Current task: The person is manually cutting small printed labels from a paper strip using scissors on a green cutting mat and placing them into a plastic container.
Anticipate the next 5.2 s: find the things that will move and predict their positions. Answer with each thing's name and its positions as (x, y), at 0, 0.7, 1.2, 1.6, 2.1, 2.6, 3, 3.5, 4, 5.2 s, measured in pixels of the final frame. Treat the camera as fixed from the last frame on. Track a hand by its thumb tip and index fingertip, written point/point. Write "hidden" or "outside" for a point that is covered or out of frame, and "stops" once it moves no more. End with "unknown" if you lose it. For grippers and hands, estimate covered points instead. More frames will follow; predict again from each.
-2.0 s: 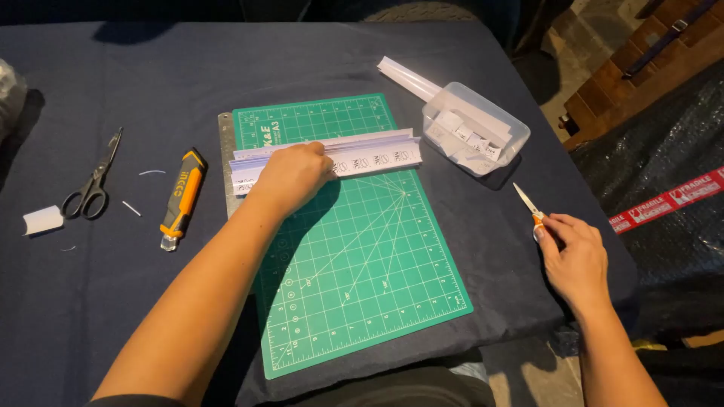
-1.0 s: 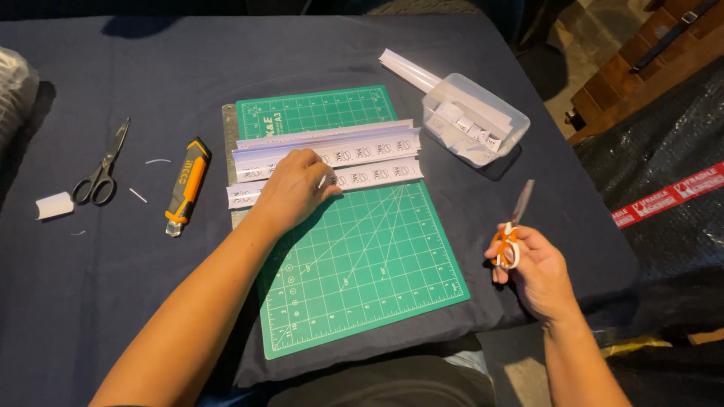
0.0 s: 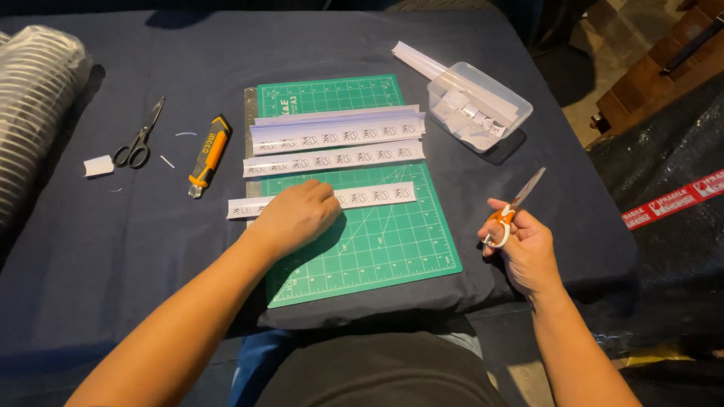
orange and white scissors: (510, 210) (489, 218) (394, 227) (392, 220) (390, 221) (392, 223) stops
printed paper label strip: (322, 201) (315, 204) (301, 190) (308, 196) (305, 200) (307, 198) stops
left hand: (333, 211)/(323, 213) (375, 190)/(367, 192) (363, 170)/(351, 181) (370, 180)/(363, 185) (371, 192)/(367, 182) (371, 180)/(366, 193) (371, 181)/(375, 191) stops
right hand: (491, 225)/(493, 202) (474, 236)/(468, 221) (381, 244)/(378, 229) (379, 234)/(379, 219) (379, 237)/(378, 223) (379, 238)/(376, 228) (374, 239)/(374, 235) (373, 240)/(373, 236) (374, 242)/(374, 225) (377, 242)/(378, 233)

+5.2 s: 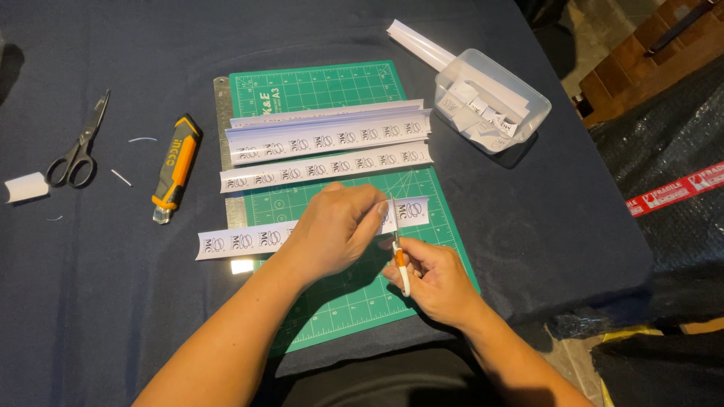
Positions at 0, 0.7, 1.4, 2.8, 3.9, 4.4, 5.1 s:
orange and white scissors: (398, 250) (398, 249) (452, 201) (404, 256) (401, 254) (416, 249) (435, 243)
printed paper label strip: (312, 230) (309, 228) (320, 222) (337, 220) (335, 219) (320, 221) (345, 216)
left hand: (383, 206)/(387, 219) (383, 205)/(388, 218) (389, 212)/(379, 219) (386, 209)/(388, 216) (385, 208)/(388, 215) (387, 208)/(393, 212) (383, 205)/(381, 204)
right hand: (386, 268)/(386, 258) (385, 269)/(382, 251) (415, 215)/(430, 196) (388, 278)/(383, 253) (386, 275)/(383, 256) (398, 260)/(399, 243) (419, 260)/(413, 241)

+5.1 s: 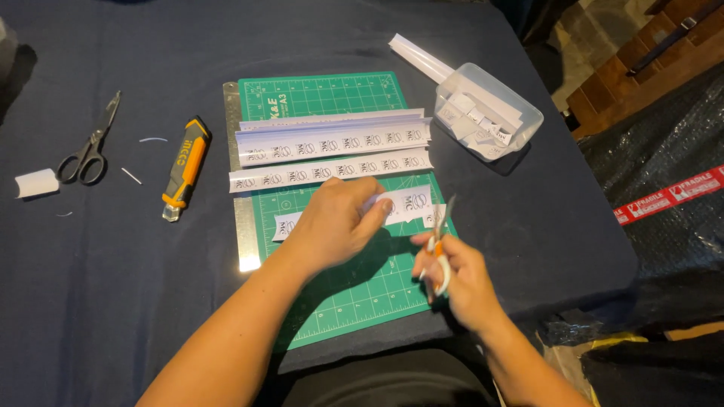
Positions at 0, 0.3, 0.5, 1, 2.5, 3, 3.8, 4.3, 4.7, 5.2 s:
orange and white scissors: (437, 243) (408, 260) (408, 258) (407, 258) (405, 258) (406, 258) (453, 207) (403, 263) (400, 254) (400, 254)
printed paper label strip: (352, 216) (357, 219) (358, 220) (360, 220) (360, 222) (346, 222) (359, 216) (363, 214) (367, 216) (368, 217)
left hand: (389, 206)/(386, 205) (391, 209)/(391, 216) (393, 211)/(393, 218) (392, 211)/(393, 218) (393, 212)/(394, 220) (393, 212)/(393, 221) (390, 211)/(384, 214) (386, 200)/(374, 218) (388, 204)/(384, 218) (389, 204)/(388, 216)
right hand: (422, 259)/(415, 242) (397, 281)/(387, 254) (393, 277)/(386, 251) (393, 277)/(387, 253) (392, 280)/(387, 257) (391, 280)/(388, 259) (421, 217)/(434, 200) (389, 280)/(381, 260) (386, 274)/(380, 254) (384, 272)/(380, 249)

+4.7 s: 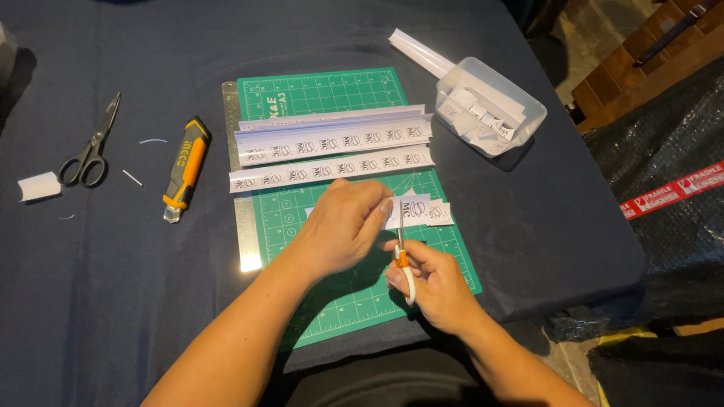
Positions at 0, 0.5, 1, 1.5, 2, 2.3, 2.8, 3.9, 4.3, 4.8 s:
orange and white scissors: (402, 252) (402, 252) (401, 252) (399, 251) (398, 250) (398, 250) (434, 211) (400, 251) stops
printed paper label strip: (368, 215) (368, 216) (368, 217) (366, 217) (366, 217) (351, 218) (354, 222) (380, 216) stops
left hand: (389, 203)/(385, 216) (390, 202)/(388, 214) (389, 202)/(390, 213) (388, 200)/(387, 215) (389, 200)/(387, 216) (387, 200)/(387, 216) (395, 216)/(387, 229) (391, 205)/(376, 221) stops
right hand: (388, 273)/(382, 253) (386, 271)/(382, 248) (386, 271)/(382, 248) (384, 272)/(383, 251) (383, 271)/(384, 252) (383, 271)/(384, 252) (403, 227)/(415, 203) (385, 271)/(383, 248) stops

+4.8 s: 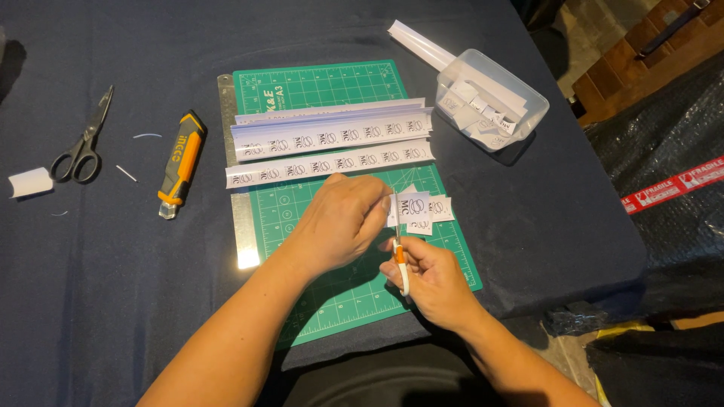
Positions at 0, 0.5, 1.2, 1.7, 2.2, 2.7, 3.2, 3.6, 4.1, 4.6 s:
orange and white scissors: (399, 246) (398, 246) (451, 198) (414, 256) (402, 251) (404, 252) (402, 251) (401, 251) (401, 251) (447, 203)
printed paper label strip: (380, 210) (368, 213) (384, 208) (379, 206) (385, 214) (387, 215) (386, 215) (386, 214) (377, 213) (395, 213)
left hand: (389, 198)/(381, 214) (388, 197)/(379, 216) (391, 203)/(383, 210) (388, 199)/(380, 210) (390, 208)/(390, 212) (389, 209)/(394, 211) (391, 208)/(394, 212) (391, 207)/(393, 211) (388, 206)/(393, 210) (392, 215)/(399, 203)
right hand: (384, 267)/(383, 249) (382, 266)/(384, 250) (419, 210)/(430, 191) (398, 276)/(393, 259) (388, 271)/(385, 249) (388, 272)/(385, 249) (386, 272)/(385, 251) (384, 272)/(384, 253) (385, 269)/(386, 253) (413, 218)/(424, 198)

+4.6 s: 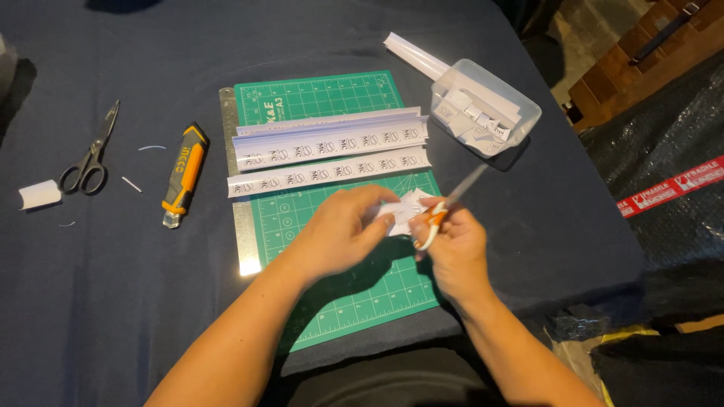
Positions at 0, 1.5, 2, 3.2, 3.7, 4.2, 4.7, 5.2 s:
orange and white scissors: (443, 208) (402, 247) (401, 247) (399, 247) (479, 226) (507, 226) (514, 231) (513, 231)
printed paper label strip: (393, 218) (395, 207) (396, 208) (380, 211) hidden hidden hidden hidden
bunch of small cut labels: (421, 207) (421, 207) (421, 207) (421, 207) (421, 207) (435, 216) (471, 162) (482, 114)
left hand: (389, 220)/(396, 208) (385, 206)/(386, 205) (385, 206)/(386, 206) (382, 207)/(384, 209) (386, 217)/(385, 213) (444, 230)/(431, 213) (478, 175)/(473, 159) (494, 104)/(499, 73)
right hand: (410, 223)/(422, 204) (386, 266)/(385, 242) (386, 267)/(384, 243) (383, 267)/(384, 251) (462, 238)/(458, 227) (490, 232)/(487, 220) (498, 236)/(488, 227) (498, 236)/(487, 226)

